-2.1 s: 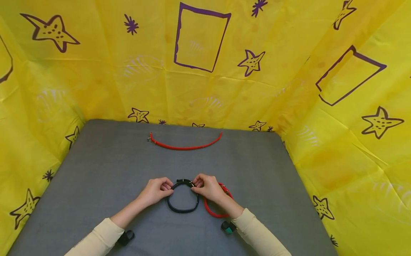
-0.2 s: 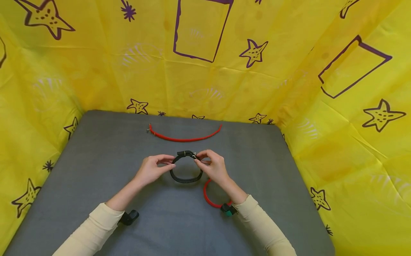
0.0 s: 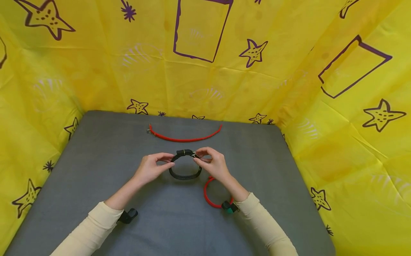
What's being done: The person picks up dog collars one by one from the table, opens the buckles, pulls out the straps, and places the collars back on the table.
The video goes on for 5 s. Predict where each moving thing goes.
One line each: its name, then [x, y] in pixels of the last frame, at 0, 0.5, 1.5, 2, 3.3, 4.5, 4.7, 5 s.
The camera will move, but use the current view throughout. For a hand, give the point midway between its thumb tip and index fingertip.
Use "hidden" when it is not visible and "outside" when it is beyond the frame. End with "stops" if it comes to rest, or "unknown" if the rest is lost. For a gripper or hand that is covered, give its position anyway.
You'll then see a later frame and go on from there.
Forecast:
left hand: [171, 161] [171, 161] [176, 157] [179, 159] [182, 162] [179, 160] stops
right hand: [193, 157] [191, 157] [191, 157] [190, 159] [183, 162] [186, 158] stops

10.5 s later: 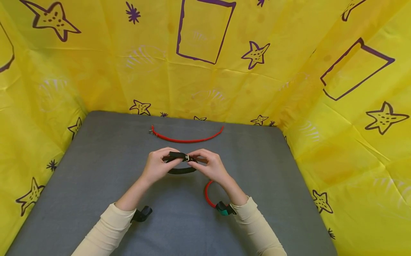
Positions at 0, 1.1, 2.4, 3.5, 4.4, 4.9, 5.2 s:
black dog collar: [181, 163] [181, 164] [186, 165] [185, 165] [185, 170] [188, 160] [189, 156]
left hand: [179, 159] [173, 157] [178, 159] [173, 159] [150, 147] [144, 146] [144, 147]
right hand: [186, 162] [189, 162] [188, 161] [192, 159] [215, 150] [225, 150] [226, 151]

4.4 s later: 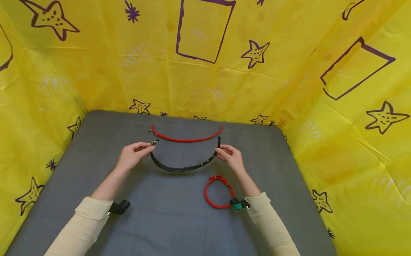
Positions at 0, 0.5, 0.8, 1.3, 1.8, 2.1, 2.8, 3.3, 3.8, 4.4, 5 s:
black dog collar: [185, 169] [187, 159] stops
left hand: [150, 147] [144, 145] [143, 146] [145, 149] [145, 151] [146, 151] [146, 151] [146, 151] [144, 149] [156, 151] [179, 163]
right hand: [215, 149] [225, 150] [226, 151] [224, 152] [223, 153] [223, 153] [223, 154] [223, 154] [225, 155] [225, 159] [225, 169]

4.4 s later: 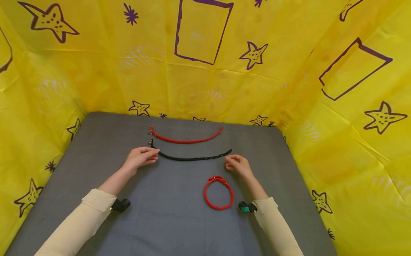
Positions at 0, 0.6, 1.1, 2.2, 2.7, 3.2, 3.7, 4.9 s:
red dog collar: [218, 193] [218, 193] [218, 193] [218, 193] [216, 190] [209, 182] [199, 175] [190, 168]
left hand: [155, 152] [178, 163] [197, 177] [205, 189] [202, 187] [195, 177] [185, 169] [180, 165]
right hand: [224, 159] [225, 169] [226, 181] [226, 188] [223, 183] [215, 174] [206, 166] [194, 160]

